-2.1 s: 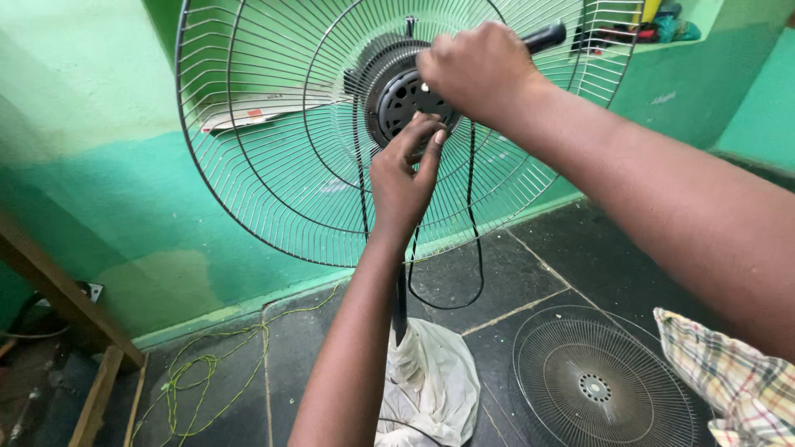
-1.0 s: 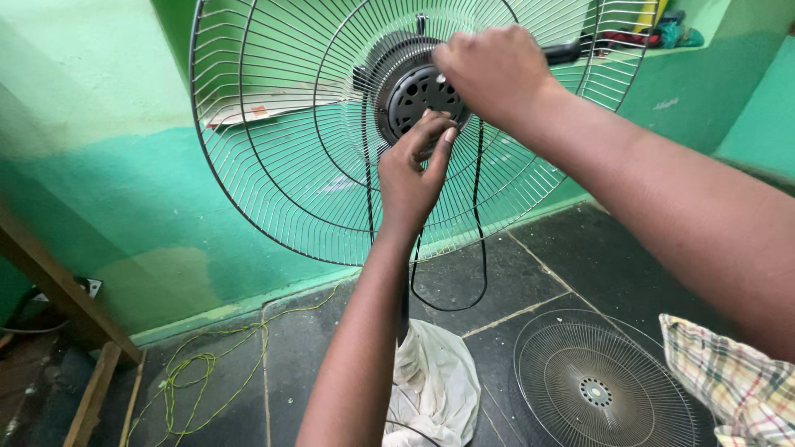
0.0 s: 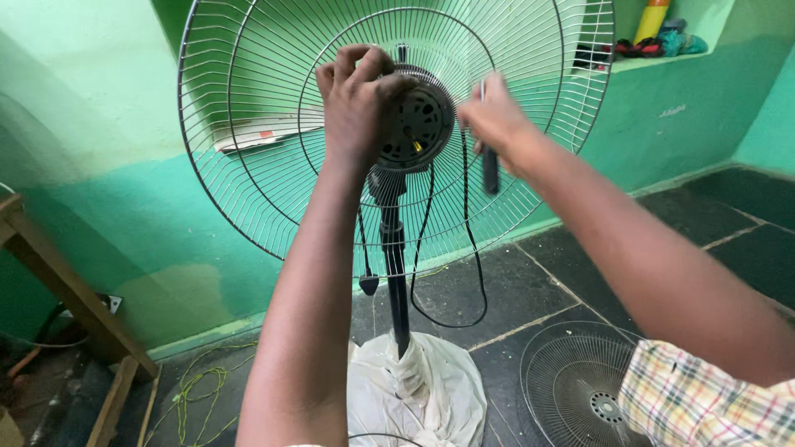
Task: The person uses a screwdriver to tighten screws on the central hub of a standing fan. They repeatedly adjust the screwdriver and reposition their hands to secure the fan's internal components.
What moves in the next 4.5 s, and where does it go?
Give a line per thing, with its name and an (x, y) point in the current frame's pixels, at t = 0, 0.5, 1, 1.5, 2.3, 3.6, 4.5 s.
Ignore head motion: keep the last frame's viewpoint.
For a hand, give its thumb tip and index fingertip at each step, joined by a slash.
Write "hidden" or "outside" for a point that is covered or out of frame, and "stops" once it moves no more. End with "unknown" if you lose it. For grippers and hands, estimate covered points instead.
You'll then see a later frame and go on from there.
black-handled screwdriver: (488, 147) (475, 198) (468, 275) (459, 256) (471, 252) (462, 263) (460, 334)
left hand: (412, 96)/(412, 83) (414, 86)/(404, 78) (415, 89)/(398, 83) (416, 88)/(396, 85) (415, 87)/(395, 83) (419, 91)/(399, 85) (418, 94)/(402, 87)
right hand: (463, 120)/(473, 101) (449, 143)/(444, 131) (482, 231)/(458, 256) (451, 269)/(454, 223) (461, 249)/(448, 228) (445, 289)/(452, 227) (444, 336)/(437, 304)

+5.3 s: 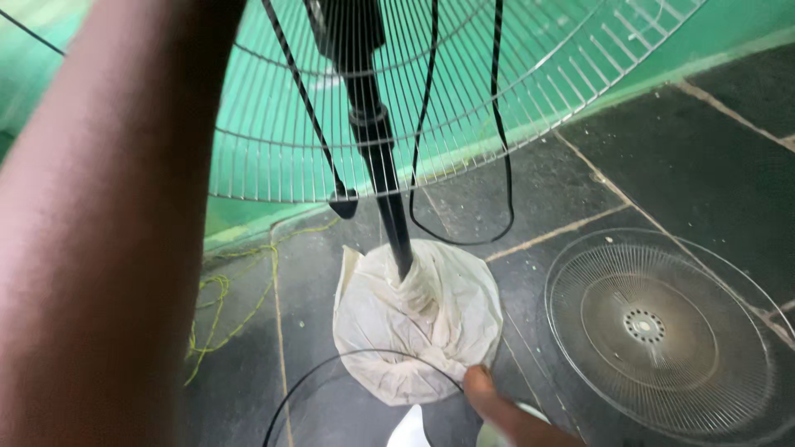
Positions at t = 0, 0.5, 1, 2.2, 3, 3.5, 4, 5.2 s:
black-handled screwdriver: hidden hidden (535, 165) (583, 169) (539, 184) (538, 187) (508, 170) outside
right hand: (476, 390)/(476, 384) (521, 374)/(528, 375) (531, 190)/(520, 166) (559, 197)/(533, 151) (551, 176)/(519, 182) (569, 149)/(522, 195) (504, 177)/(488, 153) outside

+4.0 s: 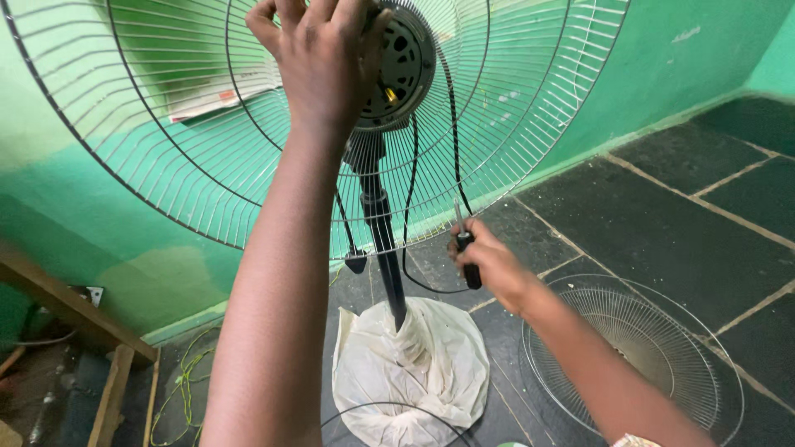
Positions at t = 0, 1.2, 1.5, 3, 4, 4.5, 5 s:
black-handled screwdriver: (466, 243) (421, 45) (420, 40) (413, 27) (399, 6) stops
right hand: (463, 249)/(451, 232) (424, 59)/(405, 20) (426, 58)/(407, 25) (423, 44)/(412, 23) (416, 19)/(410, 3) (404, 13)/outside (408, 7)/outside

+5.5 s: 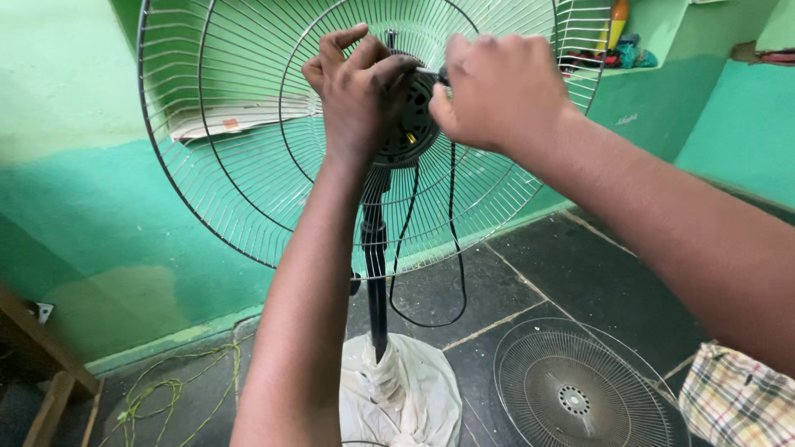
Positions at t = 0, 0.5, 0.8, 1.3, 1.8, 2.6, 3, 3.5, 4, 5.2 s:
right hand: (452, 83)/(469, 70) (445, 90)/(468, 68) (446, 91)/(457, 89) (446, 75)/(472, 81) (442, 74)/(451, 53) (452, 76)/(475, 73) (456, 81)/(454, 65) (457, 83)/(449, 72) (447, 86)/(458, 73) (455, 83)/(451, 66)

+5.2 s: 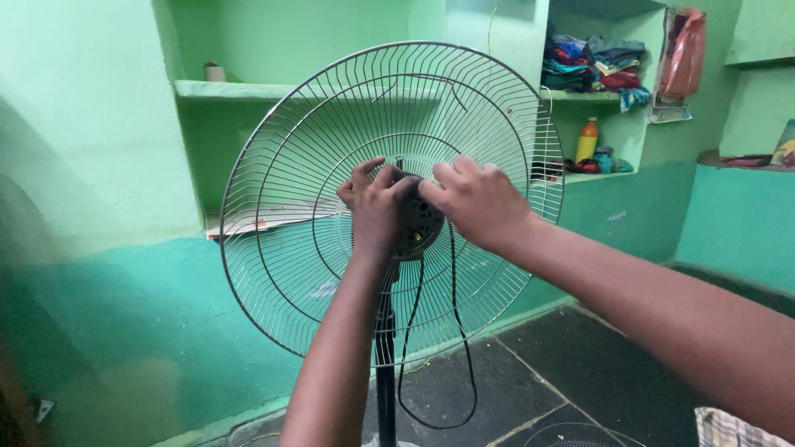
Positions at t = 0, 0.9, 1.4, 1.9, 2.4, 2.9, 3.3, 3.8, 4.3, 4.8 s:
black-handled screwdriver: hidden (449, 193) (435, 196) (514, 421) outside outside outside outside stops
left hand: (415, 195)/(420, 185) (416, 197)/(419, 186) (415, 199)/(416, 188) (418, 196)/(410, 190) (419, 180)/(406, 177) (409, 195)/(416, 179) (415, 197)/(411, 187) (416, 202)/(416, 189) (407, 200)/(410, 188) (415, 200)/(418, 186)
right hand: (444, 202)/(439, 190) (442, 200)/(458, 188) (436, 208)/(449, 195) (525, 412)/(508, 399) outside/(467, 429) outside/(474, 440) outside/(476, 438) outside/(477, 443) outside/(476, 442) outside

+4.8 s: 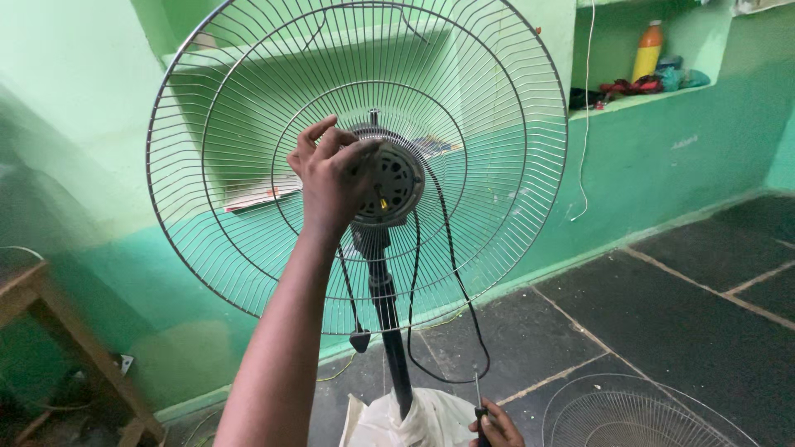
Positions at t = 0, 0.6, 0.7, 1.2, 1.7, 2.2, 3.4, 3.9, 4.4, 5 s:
black-handled screwdriver: (481, 412) (448, 248) (433, 198) (402, 169) (395, 154) hidden (504, 333) (496, 432) (535, 411) (486, 404)
left hand: (376, 161)/(375, 145) (378, 159)/(376, 144) (378, 159)/(374, 146) (371, 158)/(368, 144) (376, 164)/(380, 141) (372, 159)/(377, 144) (429, 302)/(421, 276) (482, 431)/(484, 416) outside (455, 388)/(455, 384)
right hand: (482, 415)/(481, 399) (450, 266)/(448, 245) (435, 216)/(434, 190) (398, 179)/(400, 158) (392, 164)/(408, 153) (394, 165)/(383, 157) (506, 338)/(511, 321) (492, 430)/(489, 427) (533, 416)/(525, 406) (472, 406)/(472, 413)

